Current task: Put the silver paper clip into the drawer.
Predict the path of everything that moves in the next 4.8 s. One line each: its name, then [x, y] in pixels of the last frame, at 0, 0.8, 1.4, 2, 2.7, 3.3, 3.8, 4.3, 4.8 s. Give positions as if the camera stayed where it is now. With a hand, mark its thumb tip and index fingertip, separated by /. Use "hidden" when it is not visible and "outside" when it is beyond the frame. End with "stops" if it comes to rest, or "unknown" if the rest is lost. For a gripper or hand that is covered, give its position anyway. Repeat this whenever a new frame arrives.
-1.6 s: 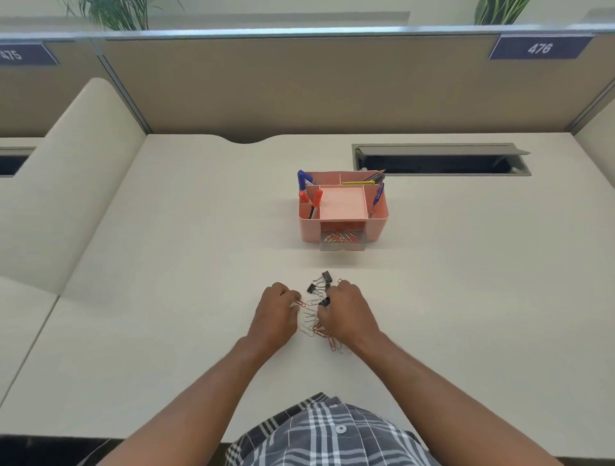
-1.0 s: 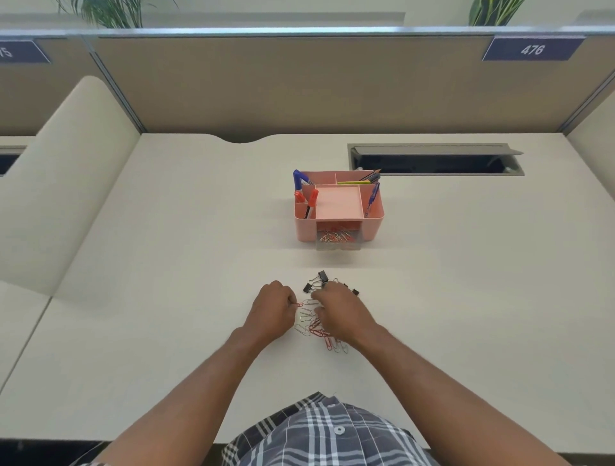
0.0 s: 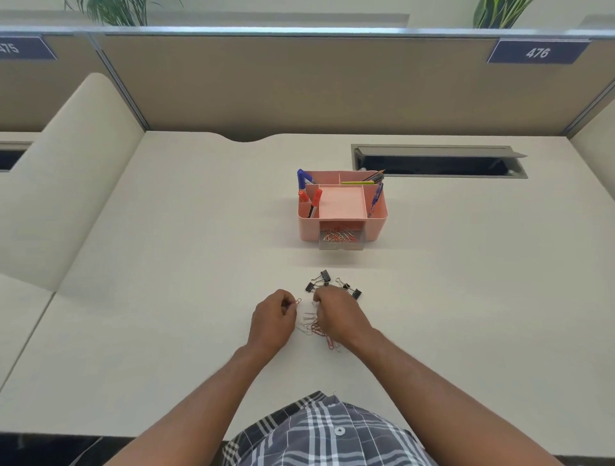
black binder clip: hidden hidden [345, 321] [345, 321] [345, 321] [354, 312] [371, 295] hidden hidden
black binder clip: hidden hidden [353, 329] [353, 329] [355, 325] [360, 317] [374, 322] stops
small bunch of paper clips: [296, 302] [299, 290] [323, 239] hidden hidden hidden hidden hidden hidden
silver paper clip: [315, 301] [326, 289] [357, 232] hidden hidden hidden hidden hidden hidden
left hand: [292, 308]/[295, 308] [295, 293]/[299, 291] [319, 242]/[324, 242] [298, 292]/[300, 284] [306, 324]/[310, 314] [308, 321]/[310, 317] [307, 320]/[310, 316] [301, 323]/[309, 312] [302, 321]/[309, 311]
right hand: [327, 304]/[319, 301] [334, 291]/[329, 294] [363, 232]/[357, 234] [358, 309]/[356, 301] [355, 324]/[354, 319] [352, 316]/[358, 308] [372, 302]/[371, 294] [359, 315]/[355, 317] [359, 300]/[354, 308]

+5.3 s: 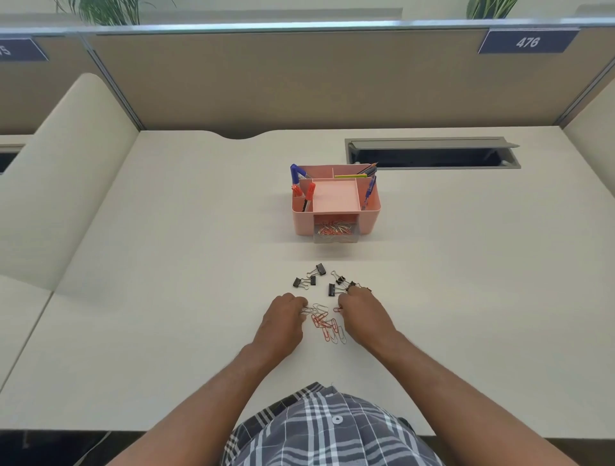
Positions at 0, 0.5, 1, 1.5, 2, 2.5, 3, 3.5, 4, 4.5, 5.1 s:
silver paper clips: [307, 309] [307, 312] [303, 305] [303, 295] [331, 222] hidden hidden hidden hidden hidden hidden
red paper clip: [338, 309] [324, 303] [318, 304] [328, 283] [342, 218] hidden hidden hidden hidden hidden hidden
bunch of red paper clips: [318, 320] [318, 320] [318, 320] [318, 320] [318, 320] [321, 320] [319, 312] [319, 305] [319, 284] [332, 224] hidden
bunch of red paper clips: [331, 331] [331, 331] [331, 331] [331, 331] [331, 331] [332, 330] [327, 311] [333, 301] [341, 289] [342, 223] hidden
left hand: [301, 310]/[305, 300] [301, 311]/[299, 315] [291, 304]/[295, 310] [295, 297]/[296, 303] [322, 216]/[325, 223] [320, 320]/[321, 297] [318, 312]/[316, 311] [311, 305]/[312, 311] [313, 287]/[315, 289] [325, 219]/[332, 220] [328, 310]/[323, 295]
right hand: [354, 307]/[348, 306] [334, 303]/[332, 309] [340, 311]/[330, 311] [333, 285]/[327, 283] [348, 219]/[343, 220] [336, 326]/[341, 310] [328, 315]/[327, 312] [339, 302]/[340, 309] [345, 291]/[341, 293] [345, 218]/[339, 219] [339, 320]/[348, 314]

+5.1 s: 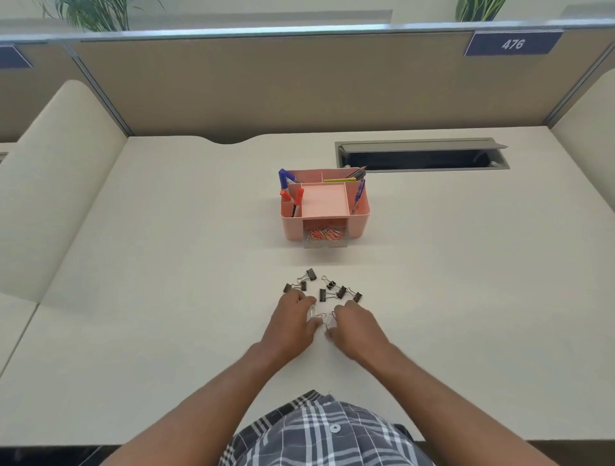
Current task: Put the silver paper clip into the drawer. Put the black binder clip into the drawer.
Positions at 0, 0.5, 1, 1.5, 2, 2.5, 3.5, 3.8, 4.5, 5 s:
clear drawer with paper clips: [325, 237] [325, 237] [325, 237] [325, 237] [325, 237] [325, 237] [325, 237] [325, 237] [325, 236] [325, 224]
silver paper clips: [314, 313] [315, 315] [315, 312] [314, 306] [314, 300] [316, 314] [315, 226] hidden hidden hidden
red and silver paper clips: [329, 322] [324, 317] [328, 310] [335, 301] [336, 303] [342, 302] [336, 220] hidden hidden hidden
left hand: [318, 316]/[314, 301] [315, 315]/[311, 306] [303, 313]/[310, 305] [302, 289]/[307, 288] [296, 313]/[299, 312] [296, 330]/[300, 328] [308, 227]/[316, 228] [307, 228]/[319, 232] [310, 244]/[274, 208] [308, 228]/[292, 204]
right hand: [329, 326]/[338, 319] [336, 317]/[334, 316] [341, 312]/[334, 314] [343, 305]/[339, 312] [342, 306]/[342, 314] [347, 305]/[340, 305] [340, 218]/[334, 223] [340, 216]/[332, 219] [348, 244]/[361, 215] [345, 227]/[357, 211]

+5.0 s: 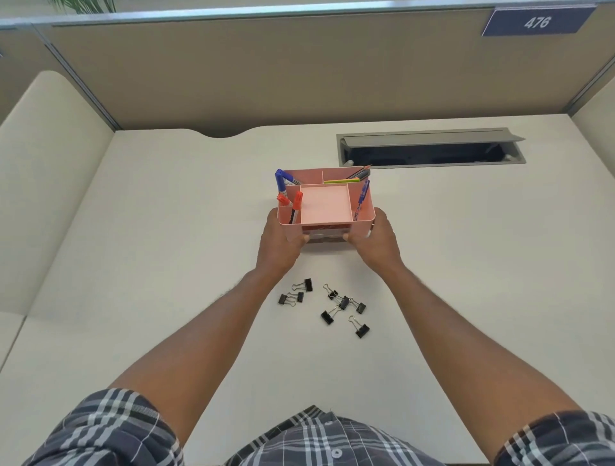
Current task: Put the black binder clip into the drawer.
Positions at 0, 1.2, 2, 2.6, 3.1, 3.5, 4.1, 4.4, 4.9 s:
clear plastic drawer: [326, 239] [324, 247] [327, 257] stops
black binder clip: [308, 285] [308, 285] [307, 285] [312, 257] [325, 248] [330, 254] stops
black binder clip: [332, 294] [332, 294] [332, 295] [348, 256] [340, 244] [344, 253] [344, 253] hidden hidden
black binder clip: [300, 297] [300, 297] [300, 297] [300, 297] [300, 297] [300, 297] [305, 287] [322, 251] [316, 251]
black binder clip: [343, 303] [343, 303] [343, 303] [343, 303] [343, 303] [343, 303] [348, 281] [346, 247] [337, 253]
left hand: [308, 235]/[290, 209] [291, 279]/[295, 267] [310, 290]/[308, 288] [314, 264]/[311, 252] [316, 254]/[327, 247] [293, 292]/[301, 275] [300, 292]/[303, 286] [310, 259]/[321, 252] [302, 253]/[317, 239]
right hand: [348, 234]/[361, 217] [342, 266]/[328, 249] [331, 297]/[336, 296] [344, 260]/[345, 257] [344, 243]/[337, 241] [350, 277]/[347, 274] [344, 284]/[348, 277] [346, 251]/[348, 248] [347, 251]/[341, 248]

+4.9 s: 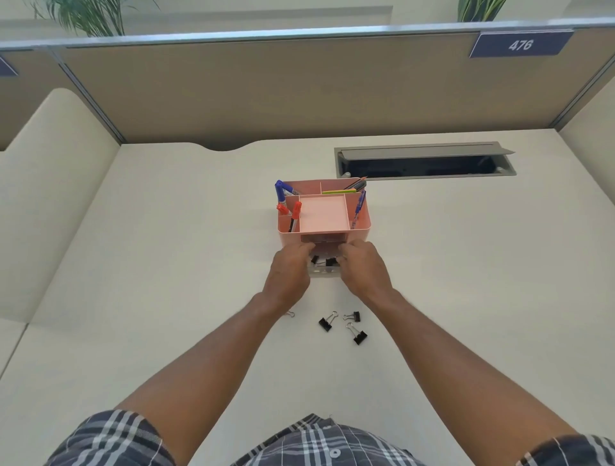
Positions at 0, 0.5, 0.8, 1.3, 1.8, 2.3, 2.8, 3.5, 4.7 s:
clear plastic drawer: [325, 265] [325, 265] [325, 265] [325, 265] [325, 265] [325, 265] [325, 265] [325, 265] [323, 245]
black binder clip: hidden [283, 310] [288, 307] [313, 259] [314, 260] hidden hidden hidden hidden
black binder clip: [357, 316] [355, 317] [352, 313] [340, 257] [341, 259] hidden hidden hidden hidden
black binder clip: [325, 325] [325, 325] [325, 325] [325, 325] [325, 325] [325, 324] [315, 294] [320, 258] hidden
black binder clip: [360, 337] [360, 337] [360, 337] [360, 337] [360, 337] [355, 333] [351, 293] [330, 257] hidden
left hand: [301, 261]/[315, 247] [274, 320]/[287, 303] [290, 312]/[292, 293] [311, 269]/[313, 257] [303, 267]/[311, 259] [332, 331]/[319, 320] [316, 300]/[311, 296] [314, 258]/[315, 251] [307, 246]/[290, 226]
right hand: [345, 259]/[339, 256] [362, 307]/[357, 302] [365, 316]/[357, 312] [344, 258]/[342, 262] [349, 261]/[339, 261] [354, 335]/[362, 330] [349, 294]/[352, 300] [340, 254]/[331, 242] [340, 246]/[357, 229]

